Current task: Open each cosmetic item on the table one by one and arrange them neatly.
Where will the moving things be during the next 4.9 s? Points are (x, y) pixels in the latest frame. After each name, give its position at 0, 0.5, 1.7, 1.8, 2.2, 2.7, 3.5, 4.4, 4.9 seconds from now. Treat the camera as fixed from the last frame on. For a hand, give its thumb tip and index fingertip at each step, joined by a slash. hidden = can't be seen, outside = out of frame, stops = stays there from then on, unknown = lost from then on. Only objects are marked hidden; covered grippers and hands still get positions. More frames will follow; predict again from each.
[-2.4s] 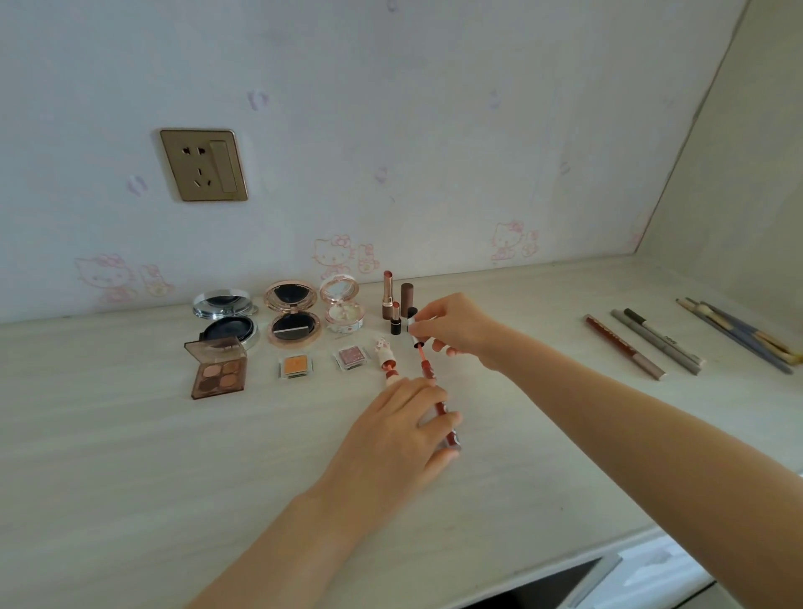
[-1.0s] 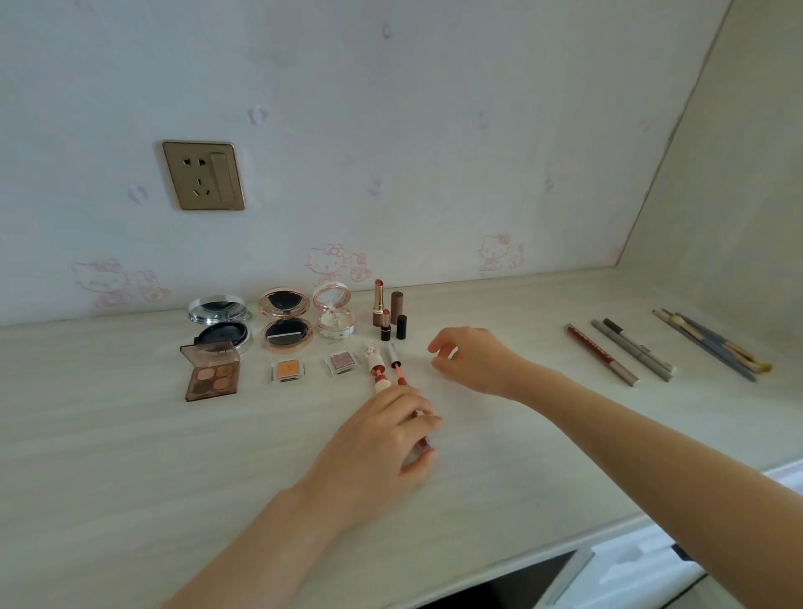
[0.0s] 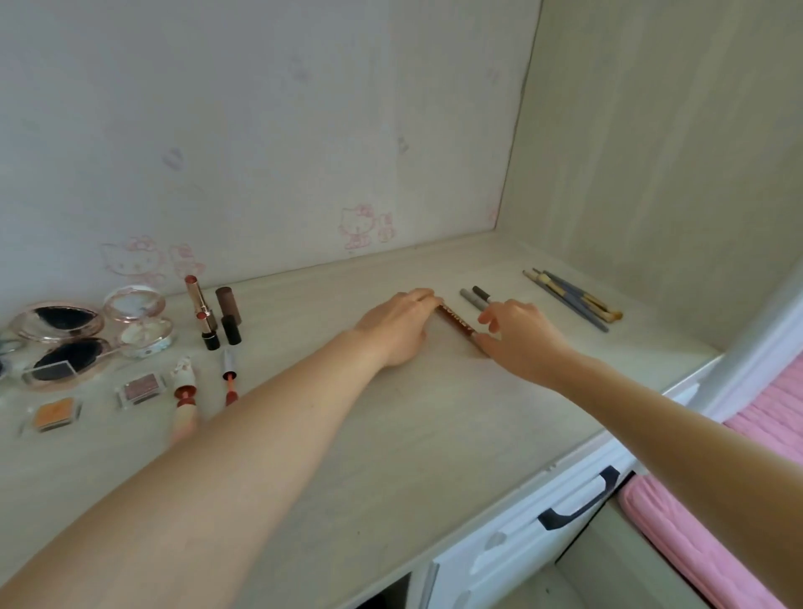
reddish-brown lip gloss tube: (459, 321) (461, 329) (186, 396) (126, 423) outside outside outside (9, 527) (61, 508)
rose-gold lip gloss applicator cap: hidden hidden (225, 378) (166, 404) (31, 512) (16, 543) (47, 528) (59, 508) (128, 444)
left hand: (414, 322)/(442, 294) (440, 318)/(445, 319) (191, 405)/(204, 386) (134, 439)/(146, 417) (6, 538)/(11, 524) (12, 564)/outside (15, 544)/(32, 528) (2, 540)/(12, 530) (26, 544)/(56, 482)
right hand: (475, 329)/(479, 315) (475, 335)/(487, 344) (243, 351)/(245, 379) (195, 375)/(196, 402) (78, 471)/(71, 503) (68, 509)/(57, 526) (76, 529)/(56, 512) (95, 506)/(68, 492) (170, 430)/(145, 419)

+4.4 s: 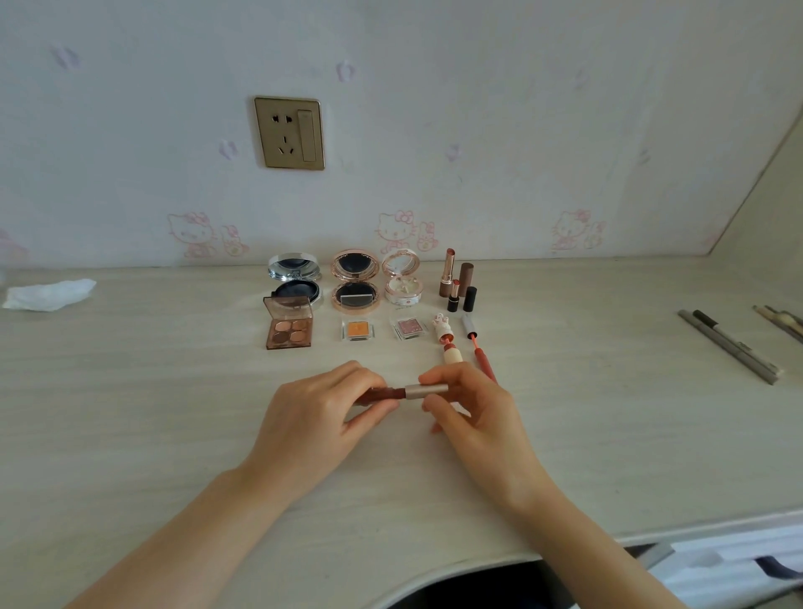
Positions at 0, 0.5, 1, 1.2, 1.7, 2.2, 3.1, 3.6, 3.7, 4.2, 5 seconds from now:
reddish-brown lip gloss tube: (380, 394) (405, 393) (526, 388) (540, 400) (531, 395) (513, 385) (513, 390) (507, 378) (506, 376) (500, 364) (500, 364)
rose-gold lip gloss applicator cap: (427, 390) (488, 360) (560, 318) (555, 314) (515, 317) (489, 319) (483, 324) stops
left hand: (396, 399)/(385, 396) (395, 408)/(422, 373) (541, 411)/(546, 380) (557, 421)/(561, 385) (560, 437)/(551, 383) (542, 430)/(533, 406) (542, 429)/(533, 399) (552, 407)/(543, 391) (569, 399)/(557, 388) (646, 361)/(657, 353) (710, 334)/(713, 306)
right hand: (427, 399)/(420, 383) (494, 360)/(484, 347) (562, 314)/(546, 306) (556, 307)/(539, 304) (518, 306)/(500, 307) (483, 310)/(484, 310) (484, 308)/(485, 312) (575, 345)/(568, 326) (606, 359)/(595, 340) (748, 389)/(732, 370) (762, 345)/(748, 343)

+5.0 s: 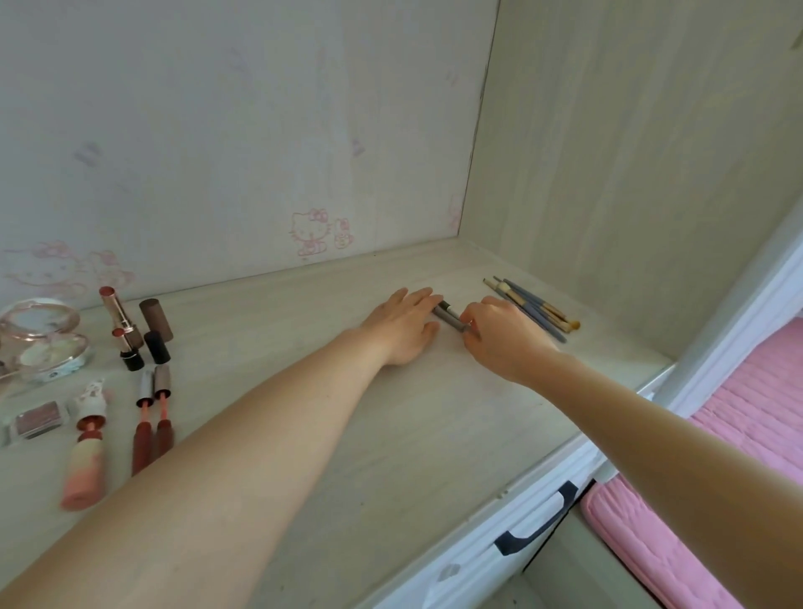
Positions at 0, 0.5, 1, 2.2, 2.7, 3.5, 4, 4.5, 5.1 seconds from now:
gray eyebrow pencil: (450, 320) (451, 329) (419, 354) outside outside outside outside outside outside
gray eyebrow pencil cap: hidden hidden hidden hidden hidden outside outside outside (1, 528)
left hand: (435, 321)/(438, 291) (437, 326)/(438, 313) (393, 350)/(389, 347) outside outside outside outside outside outside
right hand: (471, 324)/(466, 322) (473, 329)/(476, 332) (447, 346)/(452, 350) outside outside outside outside outside (27, 532)/outside

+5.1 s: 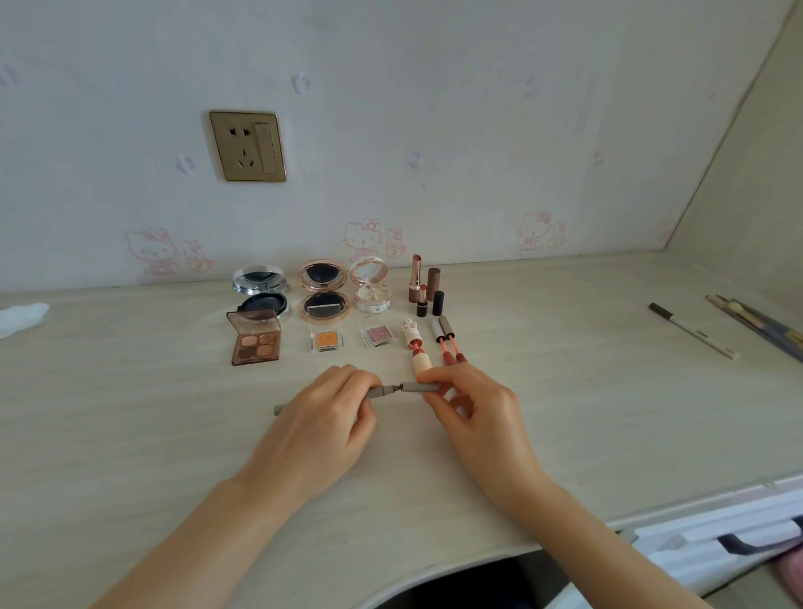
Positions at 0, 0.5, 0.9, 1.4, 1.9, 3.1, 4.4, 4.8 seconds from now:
gray eyebrow pencil: (339, 399) (382, 371) (466, 397) (495, 389) (494, 372) (478, 369) (471, 356) (471, 356)
gray eyebrow pencil cap: (420, 387) (461, 372) (519, 353) (528, 361) (516, 368) (485, 364) stops
white eyeliner pen: (700, 335) (700, 335) (700, 335) (700, 335) (700, 335) (700, 335) (693, 326) (683, 328)
left hand: (366, 397)/(377, 392) (376, 383)/(387, 347) (482, 363)/(488, 348) (506, 338)/(494, 330) (517, 376)/(513, 356) (500, 381)/(496, 362) (651, 320)/(680, 292) (638, 306)/(665, 300)
right hand: (429, 394)/(418, 381) (466, 381)/(456, 365) (527, 361)/(518, 350) (532, 363)/(530, 357) (525, 385)/(527, 381) (493, 367)/(492, 366) (706, 331)/(704, 334) (713, 334)/(699, 334)

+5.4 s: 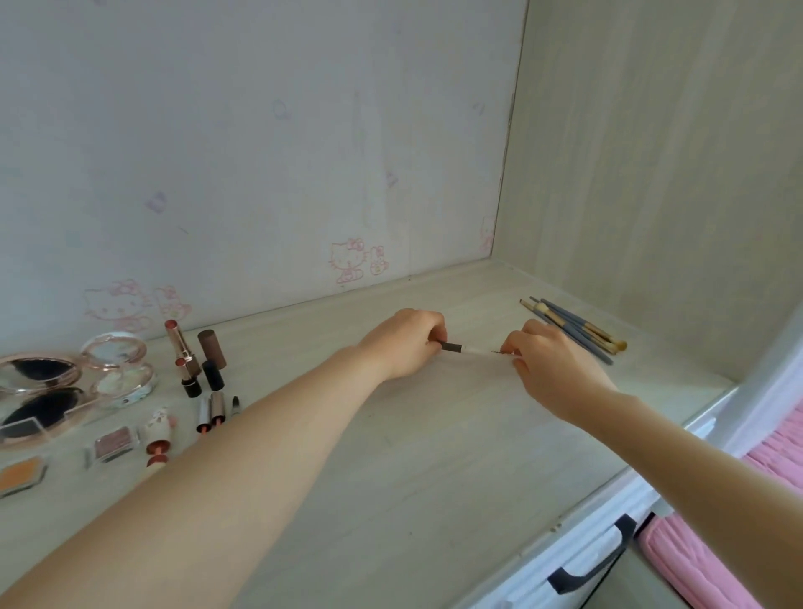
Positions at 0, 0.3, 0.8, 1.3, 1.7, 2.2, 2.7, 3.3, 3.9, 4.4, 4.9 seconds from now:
white eyeliner pen: (484, 353) (440, 379) (108, 492) outside outside outside outside outside (12, 606) outside (110, 507)
dark gray eyeliner cap: (449, 347) (389, 365) (62, 436) outside (21, 558) outside outside outside (35, 600) (121, 539) (228, 473)
left hand: (433, 342)/(441, 344) (381, 363)/(385, 359) (111, 430)/(122, 405) outside/(5, 479) (54, 551)/(81, 537) (58, 602)/(91, 582) outside/(73, 589) outside/(64, 587) (36, 607)/(60, 577) outside/(8, 568) (105, 513)/(115, 524)
right hand: (517, 350)/(502, 346) (473, 379)/(461, 372) (236, 491)/(212, 482) (18, 597)/(20, 574) (89, 538)/(90, 497) (108, 569)/(114, 560) (109, 574)/(106, 569) (114, 575)/(108, 561) (113, 572)/(105, 548) (160, 524)/(148, 512) (244, 480)/(234, 459)

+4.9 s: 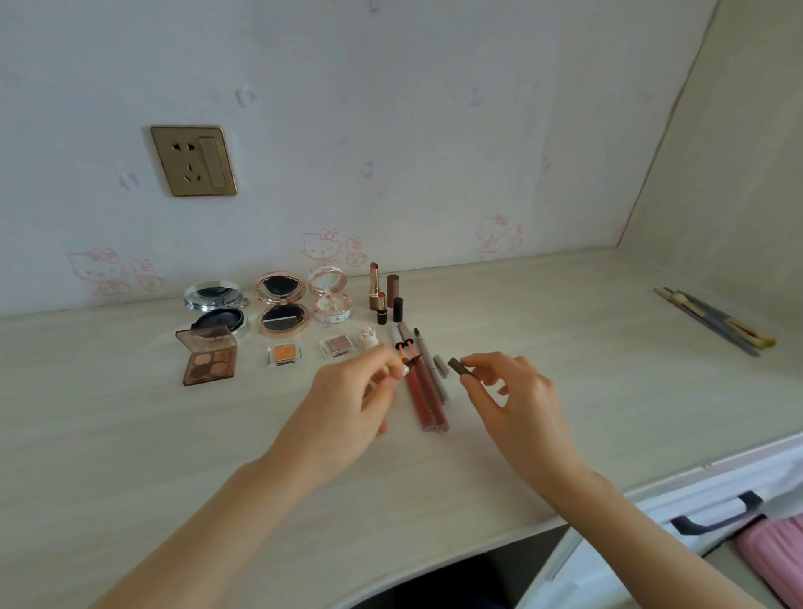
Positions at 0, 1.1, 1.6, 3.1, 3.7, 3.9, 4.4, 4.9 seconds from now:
white eyeliner pen: (403, 369) hidden (468, 367) (442, 357) stops
dark gray eyeliner cap: (460, 368) (506, 371) (507, 376) (454, 362) stops
left hand: (391, 375)/(403, 381) (465, 402)/(462, 396) (479, 422)/(470, 414) (474, 374)/(471, 363) (586, 347)/(583, 345) (627, 341)/(622, 343) (696, 322)/(690, 310) (710, 308)/(694, 300)
right hand: (464, 377)/(458, 361) (517, 391)/(519, 388) (519, 394)/(503, 377) (490, 365)/(473, 346) (649, 352)/(636, 333) (703, 353)/(691, 338) (750, 316)/(747, 312) (716, 302)/(721, 300)

